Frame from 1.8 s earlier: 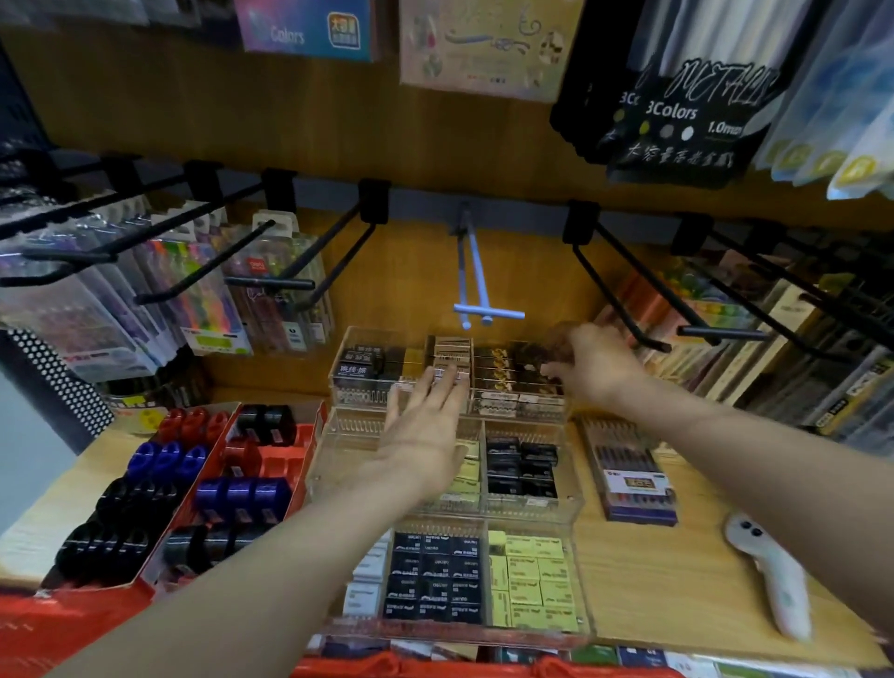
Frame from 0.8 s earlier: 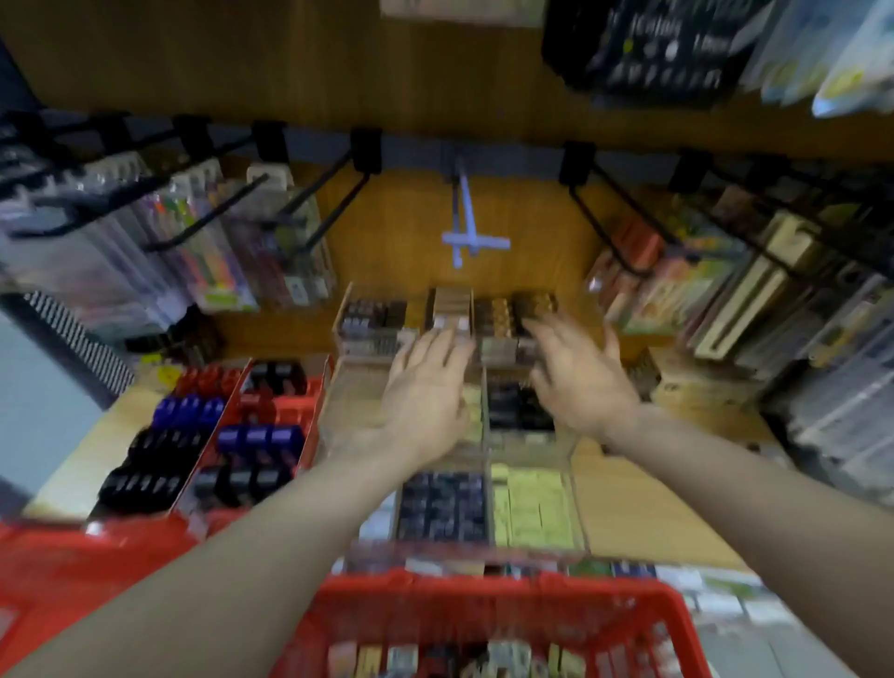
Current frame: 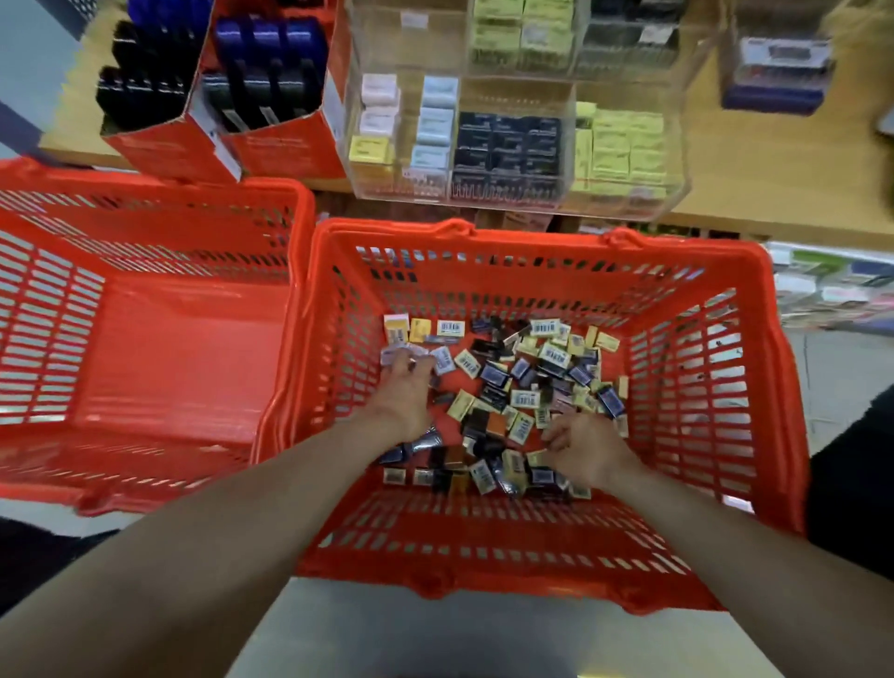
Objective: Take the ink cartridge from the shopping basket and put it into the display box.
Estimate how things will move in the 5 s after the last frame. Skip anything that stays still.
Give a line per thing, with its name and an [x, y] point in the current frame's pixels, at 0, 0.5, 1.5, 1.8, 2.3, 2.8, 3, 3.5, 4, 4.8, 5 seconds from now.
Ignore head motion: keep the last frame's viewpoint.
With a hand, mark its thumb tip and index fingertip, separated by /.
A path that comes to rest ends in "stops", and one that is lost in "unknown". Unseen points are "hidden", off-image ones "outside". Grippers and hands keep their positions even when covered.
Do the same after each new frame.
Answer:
small grey cartridge box: hidden hidden hidden hidden hidden hidden hidden [538, 398] [563, 101] outside outside
small black cartridge box: hidden hidden hidden hidden hidden hidden hidden hidden [509, 221] outside outside
left hand: [420, 413]/[433, 359] [407, 388]/[423, 361] [421, 374]/[421, 363] [442, 339]/[440, 319] [460, 386]/[458, 369] [472, 383]/[476, 383] [471, 375]/[475, 376] [479, 368]/[480, 367] outside/[650, 59] outside outside
right hand: [540, 454]/[544, 450] [509, 458]/[510, 453] [572, 409]/[562, 405] [591, 424]/[580, 422] [571, 422]/[575, 401] [548, 401]/[563, 377] [545, 406]/[556, 377] [524, 417]/[532, 401] [533, 158]/[547, 7] outside outside

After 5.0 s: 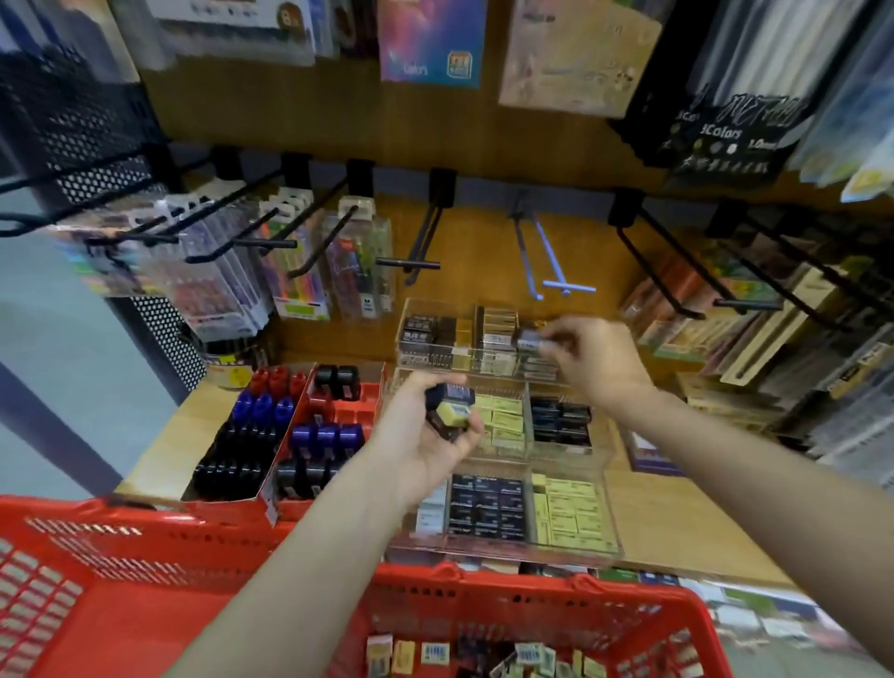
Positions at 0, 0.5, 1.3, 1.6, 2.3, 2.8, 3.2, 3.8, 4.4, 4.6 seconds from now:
small black cartridge box: [439, 405] [432, 408] [509, 425] [596, 447] [555, 422] hidden hidden hidden hidden hidden
small yellow cartridge box: [450, 414] [432, 425] [464, 465] [476, 472] hidden hidden [560, 494] [611, 505] [550, 492] [543, 494]
dark cartridge box with gold pattern: [458, 396] [453, 395] [456, 423] [460, 436] [470, 441] [489, 439] [524, 483] [465, 480] stops
left hand: [453, 377]/[471, 384] [452, 391]/[450, 362] [503, 439]/[502, 403] [506, 452]/[498, 418] [507, 458]/[500, 422] [533, 461]/[520, 412] [565, 503]/[572, 447] [497, 503]/[482, 467] [496, 497]/[472, 463] [494, 503]/[474, 469]
right hand: [541, 346]/[537, 334] [522, 367]/[503, 343] [518, 429]/[514, 400] [586, 446]/[592, 438] [543, 431]/[555, 405] [552, 438]/[547, 436] [561, 503]/[548, 501] [615, 518]/[617, 509] [542, 497]/[551, 480] [547, 502]/[543, 476]

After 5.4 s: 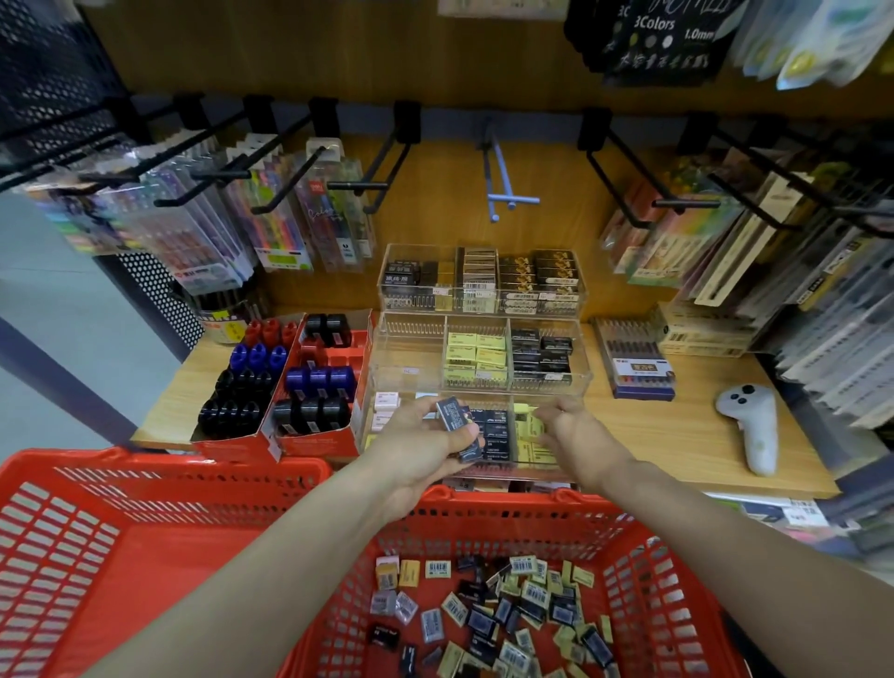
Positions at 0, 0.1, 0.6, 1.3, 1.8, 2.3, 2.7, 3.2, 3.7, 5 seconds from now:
dark cartridge box with gold pattern: [451, 415] [454, 417] [452, 418] [499, 396] [508, 392] [482, 385] [514, 400] [506, 394] [524, 405] [519, 293]
dark cartridge box with gold pattern: [469, 449] [471, 451] [477, 432] [549, 397] [567, 377] [581, 369] [559, 400] [554, 396] [539, 441] [541, 294]
left hand: [477, 433]/[464, 406] [478, 434]/[460, 406] [480, 431]/[470, 402] [523, 410]/[523, 389] [514, 410]/[499, 360] [487, 403]/[479, 362] [513, 399]/[517, 370] [512, 382]/[516, 363] [544, 418]/[536, 401] [504, 304]/[499, 303]
right hand: [549, 449]/[531, 426] [543, 443]/[529, 425] [555, 465]/[517, 425] [551, 394]/[538, 387] [544, 398]/[553, 377] [567, 370]/[565, 340] [551, 389]/[545, 354] [554, 378]/[550, 367] [540, 400]/[531, 388] [530, 308]/[535, 272]

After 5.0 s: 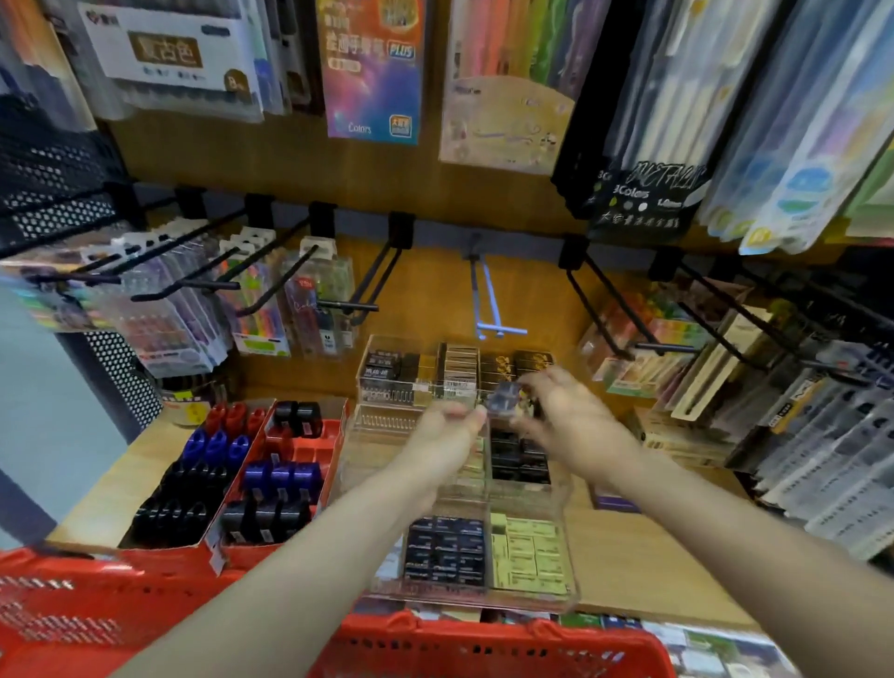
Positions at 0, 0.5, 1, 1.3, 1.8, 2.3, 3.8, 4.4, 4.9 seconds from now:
dark cartridge box with gold pattern: [522, 401] [505, 355] hidden hidden hidden hidden hidden hidden hidden
left hand: [485, 411]/[480, 408] [455, 421]/[462, 364] [452, 424]/[462, 366] [459, 480]/[482, 435] outside outside outside outside outside
right hand: [511, 417]/[516, 378] [497, 370]/[505, 337] [473, 386]/[489, 369] [501, 445]/[490, 428] outside outside outside outside outside

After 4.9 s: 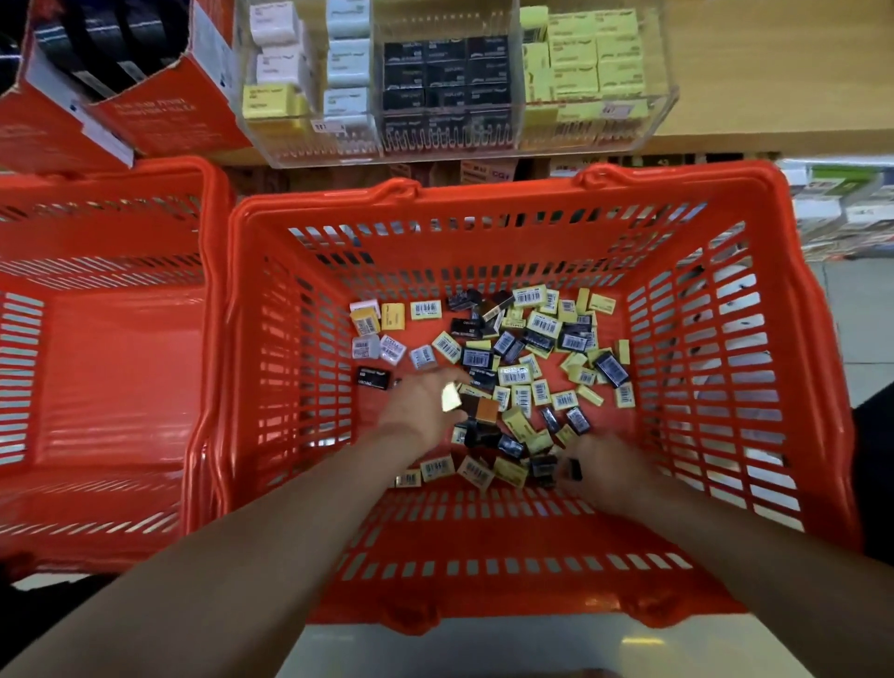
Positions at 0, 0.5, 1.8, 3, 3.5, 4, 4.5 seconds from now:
shiny patterned cartridge box: [573, 468] [556, 467] hidden hidden outside outside outside
black and gold cartridge box: [450, 397] [433, 399] hidden hidden outside outside outside
black and gold cartridge box: [479, 408] [454, 401] hidden hidden hidden hidden hidden
left hand: [464, 414]/[470, 379] [455, 418]/[448, 392] unknown
right hand: [557, 472]/[558, 478] [535, 486]/[568, 492] unknown

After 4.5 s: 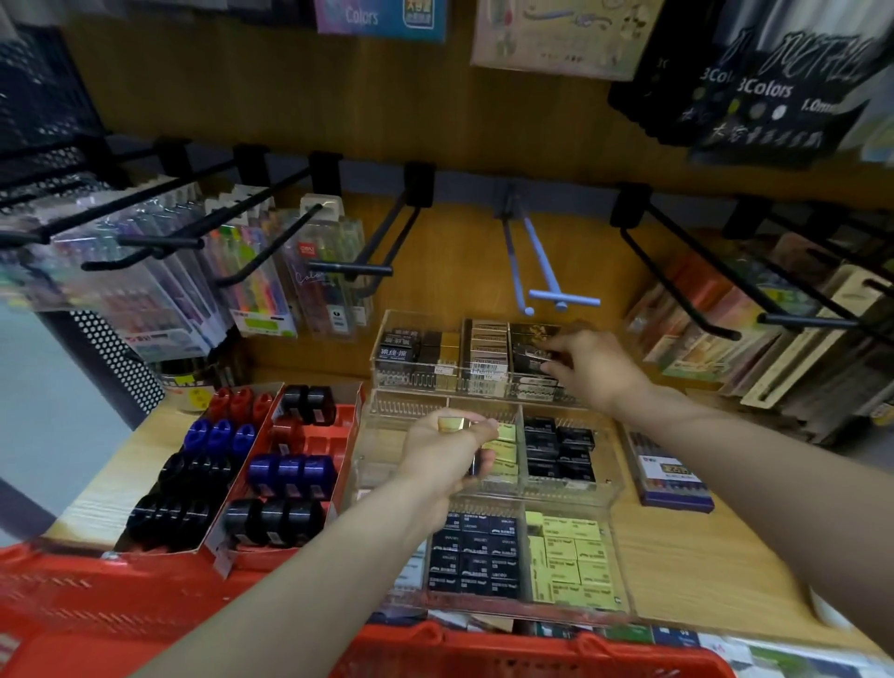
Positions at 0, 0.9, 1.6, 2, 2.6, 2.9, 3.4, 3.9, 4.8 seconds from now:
black and gold cartridge box: [453, 425] [462, 415] [509, 346] [512, 338] [458, 395] [443, 453] [407, 587] [316, 603] [347, 391]
black and gold cartridge box: hidden hidden hidden hidden hidden hidden [447, 637] outside [498, 419]
left hand: [498, 430]/[489, 420] [501, 418]/[493, 406] [526, 361]/[521, 343] [531, 357]/[519, 338] [481, 378]/[478, 370] [475, 506]/[460, 430] [419, 621]/[421, 549] [334, 674]/[383, 570] [369, 407]/[354, 375]
right hand: [541, 362]/[538, 343] [544, 367]/[541, 361] [588, 369]/[571, 352] [589, 389]/[575, 352] [537, 410]/[531, 354] [482, 448]/[464, 416] [460, 600]/[419, 541] outside/[417, 584] [492, 439]/[497, 396]

